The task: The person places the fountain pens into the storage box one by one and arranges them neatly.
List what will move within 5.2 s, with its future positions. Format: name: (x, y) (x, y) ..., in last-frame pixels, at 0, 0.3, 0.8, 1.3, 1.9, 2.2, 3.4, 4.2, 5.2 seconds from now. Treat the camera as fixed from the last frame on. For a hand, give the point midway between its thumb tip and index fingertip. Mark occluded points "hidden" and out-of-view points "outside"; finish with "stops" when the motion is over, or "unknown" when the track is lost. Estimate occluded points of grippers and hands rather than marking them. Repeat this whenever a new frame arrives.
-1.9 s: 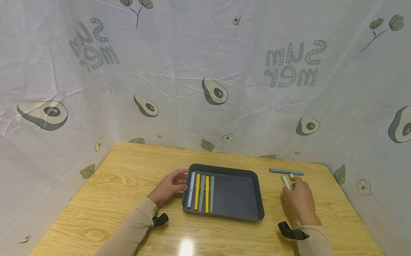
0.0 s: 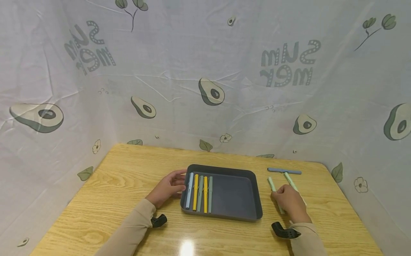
pale green fountain pen: (275, 195) (275, 195) (275, 194) (275, 194) (272, 188) (271, 186) (269, 182) (267, 183) (260, 183)
right hand: (279, 194) (280, 194) (278, 193) (277, 191) (275, 183) (273, 180) (272, 169) (271, 169) (264, 170)

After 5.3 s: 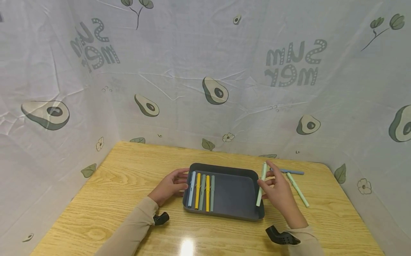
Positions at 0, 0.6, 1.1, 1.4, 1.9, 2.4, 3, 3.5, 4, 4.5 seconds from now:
pale green fountain pen: (261, 183) (256, 186) (245, 190) (239, 191) (229, 194) (227, 195) (219, 195) stops
right hand: (266, 170) (260, 173) (249, 176) (242, 179) (232, 184) (229, 186) (223, 184) (226, 179) (255, 173) (272, 173)

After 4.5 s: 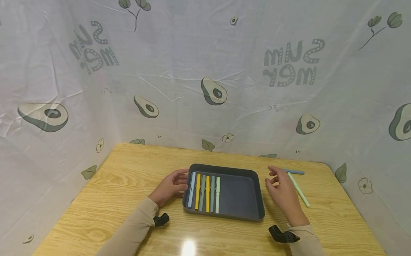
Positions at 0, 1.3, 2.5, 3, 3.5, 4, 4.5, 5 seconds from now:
pale green fountain pen: (298, 189) (296, 191) (273, 191) (273, 194) (273, 197) (274, 200) (273, 197) (270, 194)
right hand: (271, 173) (301, 189) (278, 191) (278, 194) (276, 192) (276, 196) (276, 188) (272, 185)

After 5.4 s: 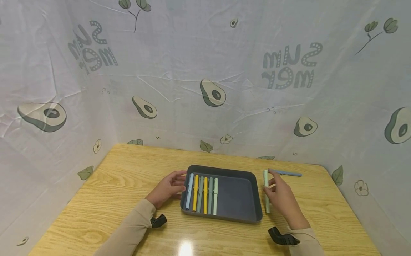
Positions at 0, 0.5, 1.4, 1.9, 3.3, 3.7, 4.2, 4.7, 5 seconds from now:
pale green fountain pen: (266, 191) (267, 188) (269, 187) (271, 187) (270, 188) (268, 186) (262, 186) (247, 188) (236, 193)
right hand: (269, 179) (269, 175) (274, 173) (277, 174) (277, 174) (275, 173) (269, 172) (252, 175) (242, 179)

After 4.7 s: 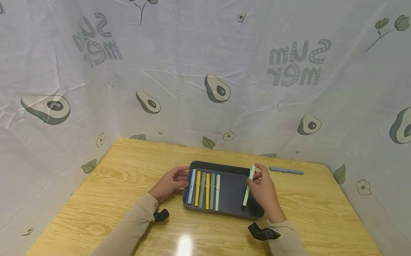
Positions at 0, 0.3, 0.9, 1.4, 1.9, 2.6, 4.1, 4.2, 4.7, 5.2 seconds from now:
pale green fountain pen: (249, 185) (239, 190) (236, 193) (236, 193) (235, 193) (226, 193) (223, 193) stops
right hand: (254, 172) (244, 176) (240, 181) (242, 183) (239, 186) (230, 186) (226, 188) (226, 188) (227, 186) (242, 177)

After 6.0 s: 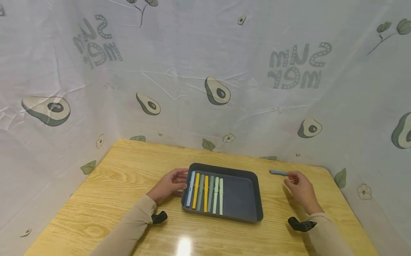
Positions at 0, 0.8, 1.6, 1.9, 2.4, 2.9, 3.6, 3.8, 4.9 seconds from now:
blue fountain pen: (286, 174) (282, 174) (273, 191) (274, 194) (272, 196) (271, 196) (269, 187) (269, 184) (263, 182)
right hand: (289, 177) (293, 178) (280, 196) (279, 192) (275, 189) (274, 189) (274, 174) (275, 172) (269, 169)

